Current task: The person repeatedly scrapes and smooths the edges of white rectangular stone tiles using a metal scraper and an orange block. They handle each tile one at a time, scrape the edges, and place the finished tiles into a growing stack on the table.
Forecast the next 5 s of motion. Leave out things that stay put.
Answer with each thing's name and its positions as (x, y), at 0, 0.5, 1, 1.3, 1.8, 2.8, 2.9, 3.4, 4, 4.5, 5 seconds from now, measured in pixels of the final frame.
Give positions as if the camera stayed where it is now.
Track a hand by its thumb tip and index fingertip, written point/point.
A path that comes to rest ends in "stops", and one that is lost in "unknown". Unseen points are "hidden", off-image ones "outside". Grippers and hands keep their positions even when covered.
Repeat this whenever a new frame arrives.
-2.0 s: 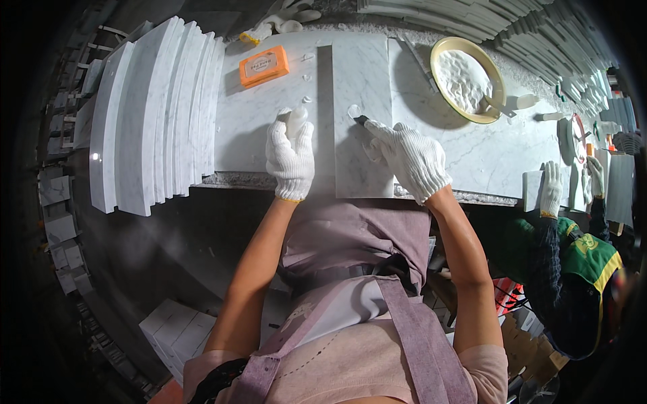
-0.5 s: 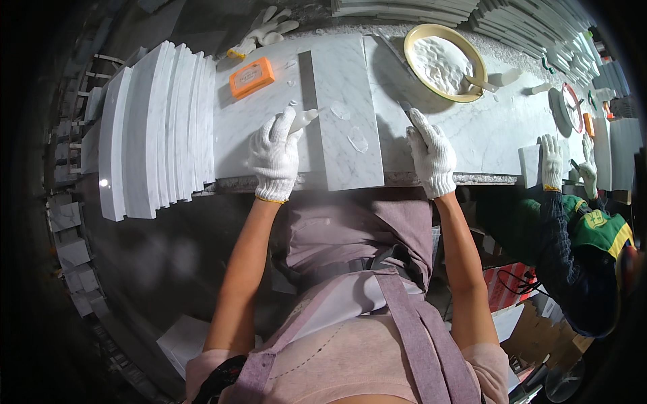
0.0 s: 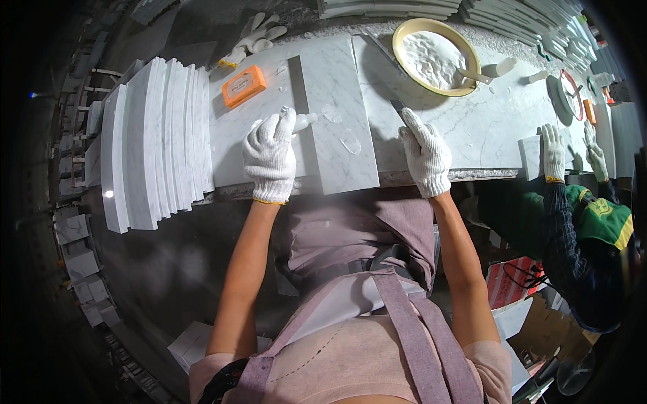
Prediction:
flat metal scraper blade: (398, 108) (398, 109) (397, 109) (397, 109) (397, 110) (417, 128) (423, 140) (415, 166) (416, 172) stops
small translucent squeeze bottle: (298, 123) (300, 123) (301, 123) (301, 122) (300, 123) (266, 121) (260, 115) (256, 108) stops
left hand: (286, 134)/(290, 109) (285, 134)/(292, 111) (286, 130)/(295, 110) (285, 131)/(295, 111) (285, 130)/(294, 111) (275, 127)/(257, 118) (270, 120)/(254, 114) (268, 115)/(249, 109) (322, 152)/(297, 124) (353, 137)/(334, 100) (362, 159)/(342, 128)
right hand: (404, 134)/(403, 112) (403, 135)/(402, 113) (402, 136)/(402, 114) (403, 135)/(403, 114) (402, 136)/(403, 115) (425, 151)/(428, 130) (428, 166)/(432, 142) (415, 191)/(409, 179) (417, 190)/(411, 185) (421, 196)/(415, 190) (421, 192)/(415, 185)

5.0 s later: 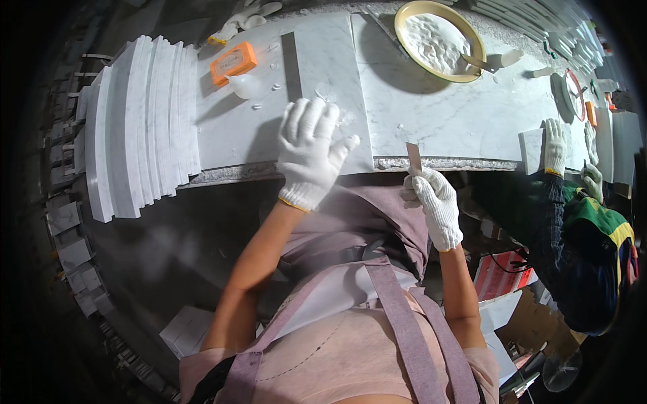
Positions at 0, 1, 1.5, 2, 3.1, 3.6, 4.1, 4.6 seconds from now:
flat metal scraper blade: (413, 158) (431, 154) (446, 133) (386, 107) (333, 104) (339, 124) (365, 146) (424, 139)
left hand: (356, 142)/(336, 108) (359, 151)/(346, 114) (376, 158)/(365, 115) (388, 186)/(396, 164) (347, 179)/(333, 146) (349, 179)/(334, 146) (345, 177)/(332, 143) (340, 94)/(324, 60)
right hand: (418, 179)/(411, 171) (430, 170)/(422, 165) (443, 155)/(439, 143) (407, 130)/(399, 103) (366, 116)/(342, 99) (369, 141)/(348, 116) (395, 155)/(379, 134) (429, 159)/(428, 139)

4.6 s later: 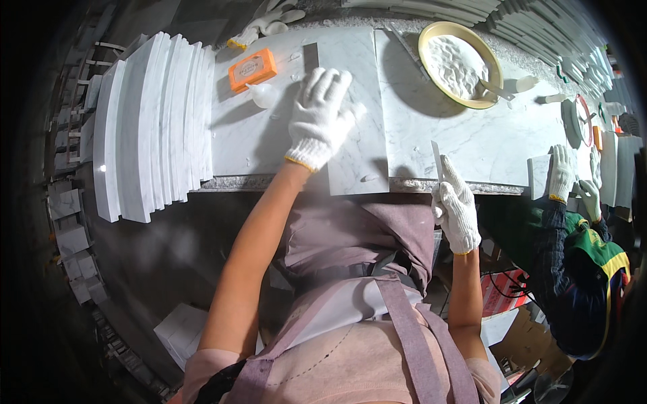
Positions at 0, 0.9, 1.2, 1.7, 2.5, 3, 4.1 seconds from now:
flat metal scraper blade: (438, 162) (392, 99) (357, 95) (347, 95) (338, 101) (336, 103) (447, 125)
left hand: (359, 111)/(345, 76) (347, 136)/(341, 106) (341, 161)/(335, 138) (337, 162)/(335, 143) (340, 162)/(337, 143) (339, 160)/(336, 144) (342, 157)/(332, 126)
right hand: (442, 183)/(441, 161) (406, 123)/(403, 105) (378, 112)/(369, 93) (375, 113)/(357, 91) (365, 123)/(346, 98) (369, 112)/(350, 95) (449, 152)/(457, 127)

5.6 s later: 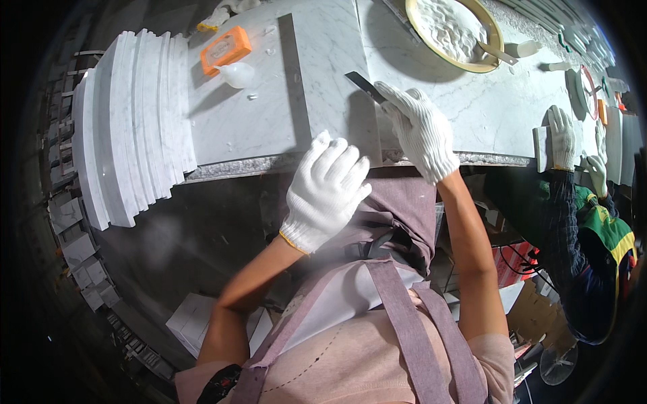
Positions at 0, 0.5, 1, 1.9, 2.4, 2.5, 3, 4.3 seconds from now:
flat metal scraper blade: (365, 87) (342, 106) (344, 99) (334, 70) (401, 114) (412, 119) (421, 113) (390, 111)
left hand: (357, 186)/(358, 161) (339, 177)/(347, 163) (339, 175)/(349, 159) (339, 175)/(349, 161) (355, 187)/(365, 172) (367, 181)/(375, 162) (412, 167)/(395, 133) (380, 139)/(386, 145)
right hand: (393, 111)/(380, 90) (381, 120)/(357, 101) (378, 119)/(355, 104) (358, 92)/(346, 69) (407, 142)/(405, 118) (413, 138)/(415, 116) (420, 144)/(428, 119) (437, 157)/(424, 155)

